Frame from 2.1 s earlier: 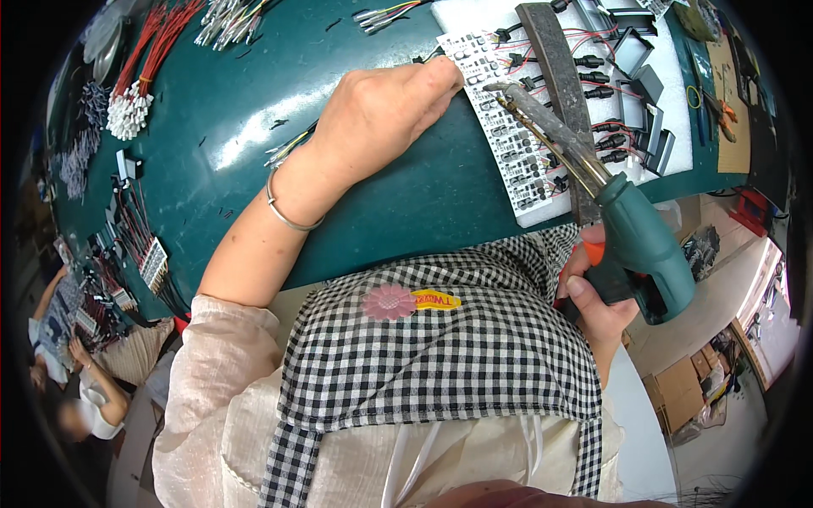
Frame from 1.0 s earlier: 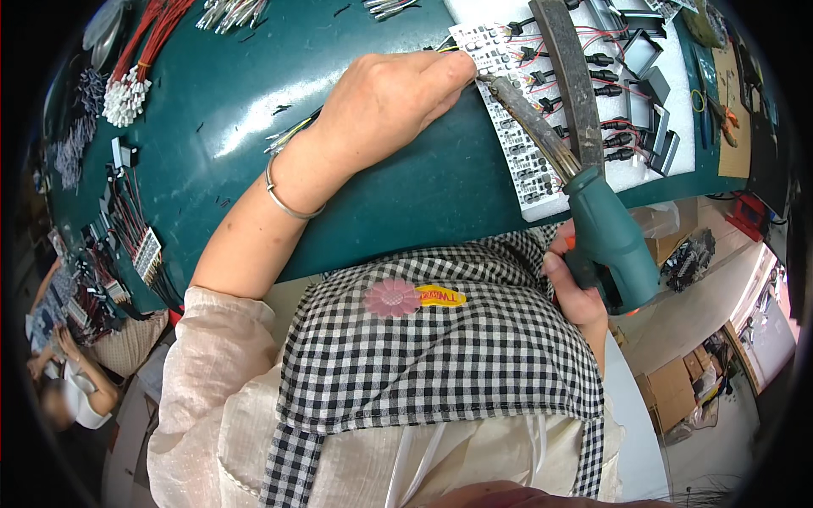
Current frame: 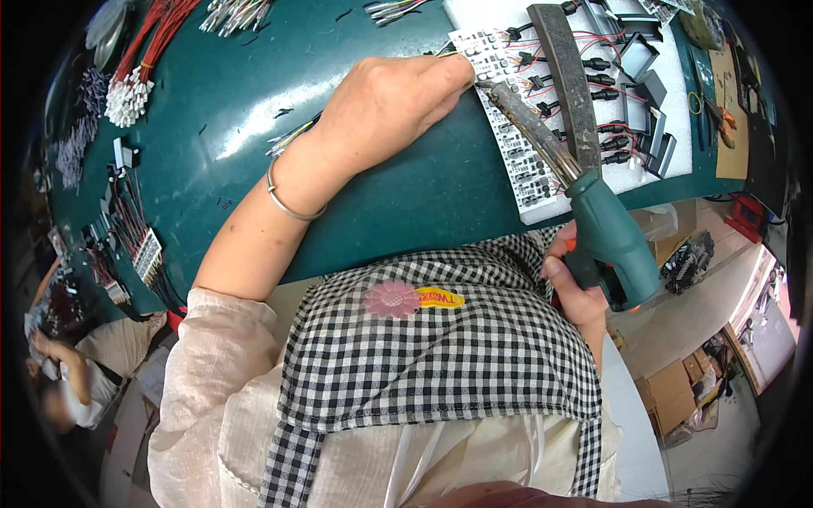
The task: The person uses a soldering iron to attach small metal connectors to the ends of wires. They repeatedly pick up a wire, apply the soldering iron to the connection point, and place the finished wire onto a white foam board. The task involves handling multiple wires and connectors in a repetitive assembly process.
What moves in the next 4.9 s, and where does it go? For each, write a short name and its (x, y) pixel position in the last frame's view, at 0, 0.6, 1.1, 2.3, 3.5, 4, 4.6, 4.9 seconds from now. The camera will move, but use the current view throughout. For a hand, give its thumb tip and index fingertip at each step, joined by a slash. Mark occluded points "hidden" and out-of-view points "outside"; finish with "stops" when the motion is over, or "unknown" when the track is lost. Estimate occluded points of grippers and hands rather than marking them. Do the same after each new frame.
green soldering gun: (602, 222) (600, 229) (585, 236) (685, 220) (689, 143) (687, 147) (661, 158) (677, 192)
black cable with colored leads: (310, 126) (311, 126) (310, 125) (332, 123) stops
black cable with colored leads: hidden hidden hidden hidden (563, 173) (566, 178) (557, 185) (503, 132)
left hand: (450, 89)/(457, 80) (452, 91)/(461, 79) (453, 91)/(462, 80) outside (570, 155)/(575, 162) (572, 165)/(580, 173) (567, 168)/(564, 167) (501, 113)/(498, 122)
right hand: (547, 260)/(563, 225) (542, 264)/(549, 250) (548, 254)/(557, 235) (627, 267)/(649, 207) (597, 171)/(647, 126) (596, 178)/(644, 128) (554, 205)/(613, 142) (581, 225)/(627, 168)

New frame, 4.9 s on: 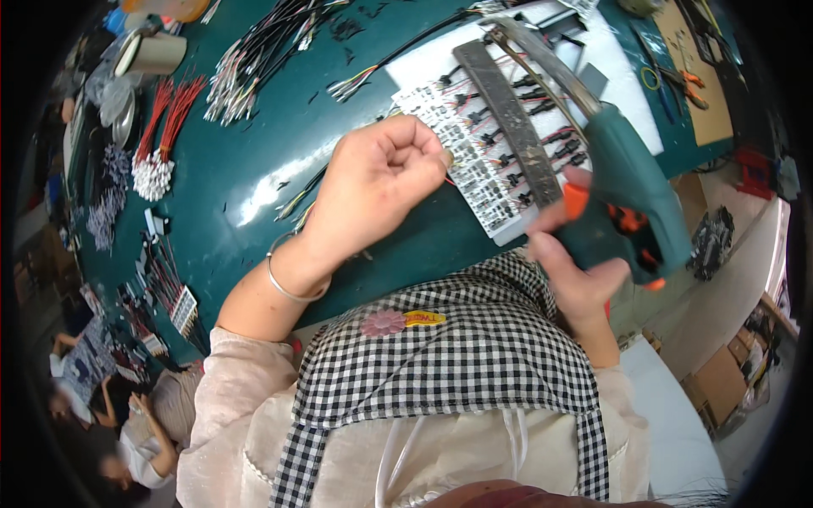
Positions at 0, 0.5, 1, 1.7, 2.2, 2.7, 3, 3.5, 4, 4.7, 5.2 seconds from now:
green soldering gun: (622, 171) (606, 216) (589, 195) (597, 178) (622, 214) (598, 250) (586, 240) (587, 244) (572, 248) (605, 259) (541, 202)
dark metal bar: (512, 123) (512, 123) (512, 123) (512, 123) (512, 123) (512, 123) (512, 123) (512, 123) (512, 123) (512, 123) (501, 105)
black cable with colored leads: (445, 171) (398, 154) (400, 154) (401, 155) (400, 157) (404, 154) (406, 153) (408, 152) (410, 151) (409, 151) (418, 166)
left hand: (439, 156)/(439, 165) (412, 143)/(405, 153) (411, 145)/(403, 153) (411, 143)/(404, 151) (413, 143)/(404, 151) (417, 142)/(407, 150) (419, 142)/(408, 147) (419, 142)/(409, 145) (418, 141)/(411, 144) (416, 142)/(409, 144) (432, 157)/(421, 160)
right hand: (534, 233)/(568, 167) (563, 288)/(574, 230) (554, 270)/(571, 213) (566, 254)/(583, 198) (574, 283)/(591, 222) (539, 300)/(557, 262) (530, 290)/(536, 276) (530, 292)/(533, 269) (521, 290)/(527, 273) (510, 260)/(545, 235) (508, 217)/(538, 193)

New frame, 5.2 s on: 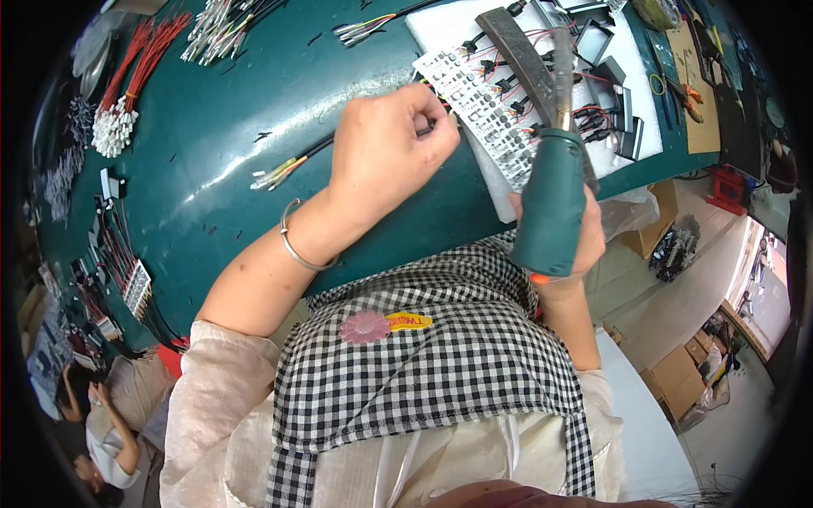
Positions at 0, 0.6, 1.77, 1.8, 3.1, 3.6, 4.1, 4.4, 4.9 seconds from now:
green soldering gun: (554, 184) (604, 255) (621, 256) (623, 255) (618, 258) (601, 258) (589, 266) (631, 260) (632, 262)
dark metal bar: (533, 79) (560, 101) stops
black cable with colored leads: (427, 128) (435, 140) (439, 136) (439, 136) (444, 144) (442, 138) (440, 141) (440, 141) (461, 140)
left hand: (445, 120)/(431, 122) (452, 127)/(441, 132) (452, 124)/(444, 128) (452, 124)/(444, 128) (458, 126)/(450, 134) (453, 126)/(447, 136) (456, 128)/(446, 135) (456, 127)/(445, 136) (457, 140)/(459, 131)
right hand: (515, 196)/(554, 174) (546, 293)/(567, 247) (553, 288)/(574, 248) (560, 289)/(580, 244) (559, 294)/(578, 246) (535, 286)/(556, 264) (534, 287)/(553, 268) (568, 290)/(591, 244) (572, 298)/(590, 245)

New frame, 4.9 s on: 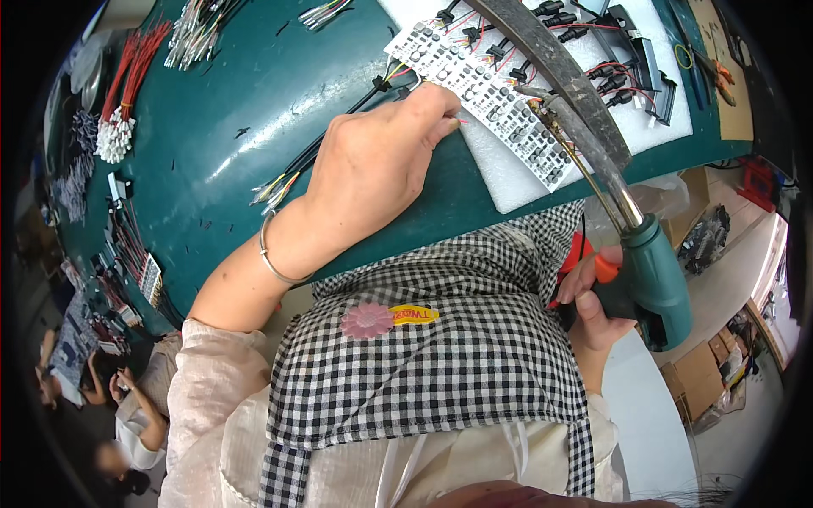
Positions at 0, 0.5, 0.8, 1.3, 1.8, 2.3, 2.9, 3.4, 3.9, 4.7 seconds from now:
green soldering gun: (652, 264) (631, 262) (623, 258) (611, 254) (665, 251) (675, 237) (668, 240) (666, 147) (672, 153) (651, 194)
black cable with colored leads: (445, 119) (438, 115) (442, 118) (442, 118) (442, 117) (364, 175) stops
left hand: (443, 119)/(442, 109) (446, 112)/(434, 106) (444, 116)/(437, 113) (444, 118)/(442, 114) (443, 120)/(442, 114) (366, 78)/(365, 35) outside (542, 188)/(543, 198) (541, 213)/(548, 202) (532, 176)/(538, 187)
right hand: (579, 300)/(604, 240) (564, 298)/(587, 246) (550, 292)/(575, 256) (541, 279)/(561, 261) (598, 295)/(617, 228) (611, 278)/(638, 220) (609, 278)/(634, 221) (569, 197)/(614, 136) (574, 201)/(608, 150) (545, 226)/(594, 170)

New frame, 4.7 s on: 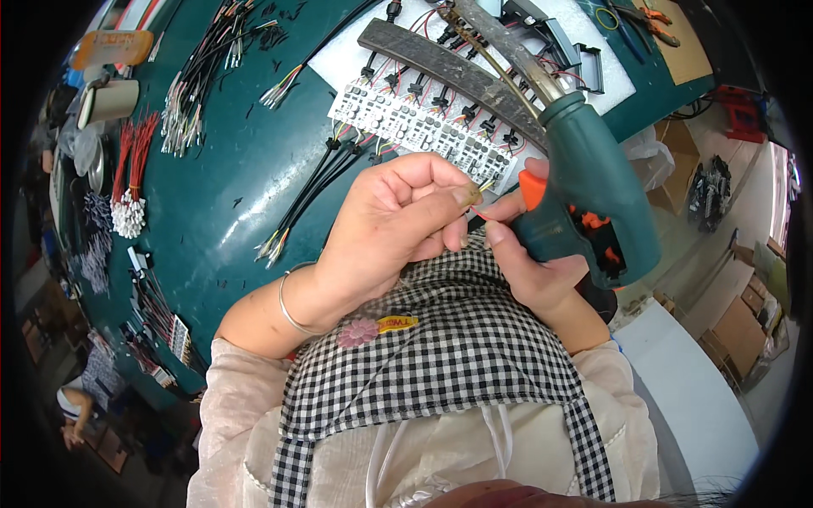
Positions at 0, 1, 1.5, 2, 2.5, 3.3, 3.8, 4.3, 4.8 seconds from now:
green soldering gun: (587, 165) (584, 126) (515, 126) (615, 166) (609, 223) (586, 217) (582, 233) (614, 222) (610, 234)
black cable with colored leads: (467, 207) (477, 209) (433, 193) (396, 182) (379, 166) (381, 168) (382, 167) (386, 166) (389, 171)
left hand: (462, 187)/(472, 195) (468, 211)/(468, 207) (446, 191)/(441, 198) (408, 166)/(401, 179) (399, 149)/(388, 159) (399, 158)/(392, 160) (395, 151)/(389, 161) (400, 151)/(392, 161) (406, 154)/(394, 167)
right hand: (496, 227)/(521, 163) (495, 203)/(528, 132) (474, 197)/(493, 181) (538, 226)/(564, 165) (565, 283)/(572, 222) (538, 272)/(550, 237) (532, 281)/(538, 247) (559, 284)/(568, 221) (559, 289)/(572, 236)

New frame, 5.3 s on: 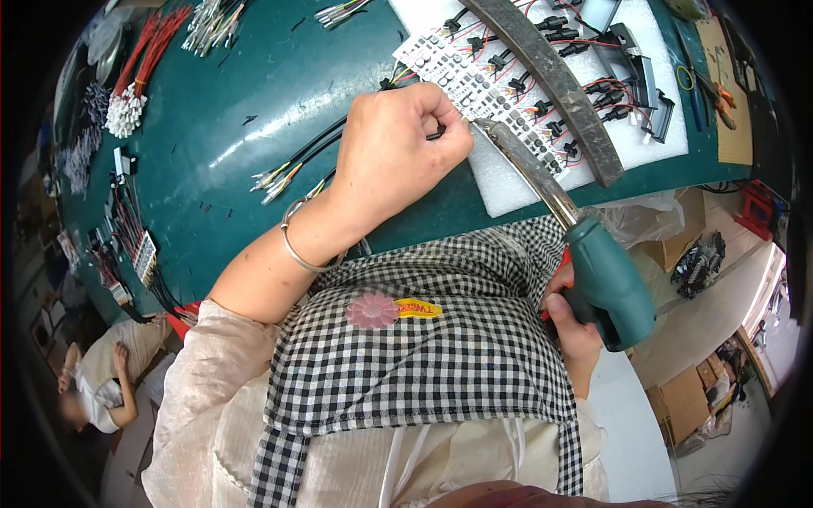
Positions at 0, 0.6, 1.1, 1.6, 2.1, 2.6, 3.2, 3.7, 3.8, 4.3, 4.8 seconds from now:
green soldering gun: (603, 264) (637, 267) (613, 261) (646, 272) (633, 279) (605, 277) (623, 290) (644, 285) (646, 287) (619, 286) (605, 276)
black cable with colored leads: (434, 133) (439, 132) (440, 133) (438, 133) (440, 136) (442, 136) (446, 136) (443, 138) (450, 132) (460, 137) (461, 139)
left hand: (455, 122)/(442, 129) (458, 121)/(445, 128) (460, 122)/(447, 129) (459, 121)/(446, 128) (464, 128)/(448, 134) (465, 127)/(448, 129) (466, 128)/(452, 132) (472, 143)/(458, 113) (476, 141)/(467, 123) (461, 137)/(458, 132) (463, 138)/(460, 133)
right hand: (538, 298)/(554, 274) (566, 298)/(589, 258) (549, 292)/(574, 259) (581, 308)/(606, 255) (566, 312)/(593, 264) (539, 299)/(554, 285) (548, 308)/(575, 270) (577, 315)/(605, 263) (579, 315)/(606, 265) (556, 312)/(581, 272) (544, 296)/(554, 285)

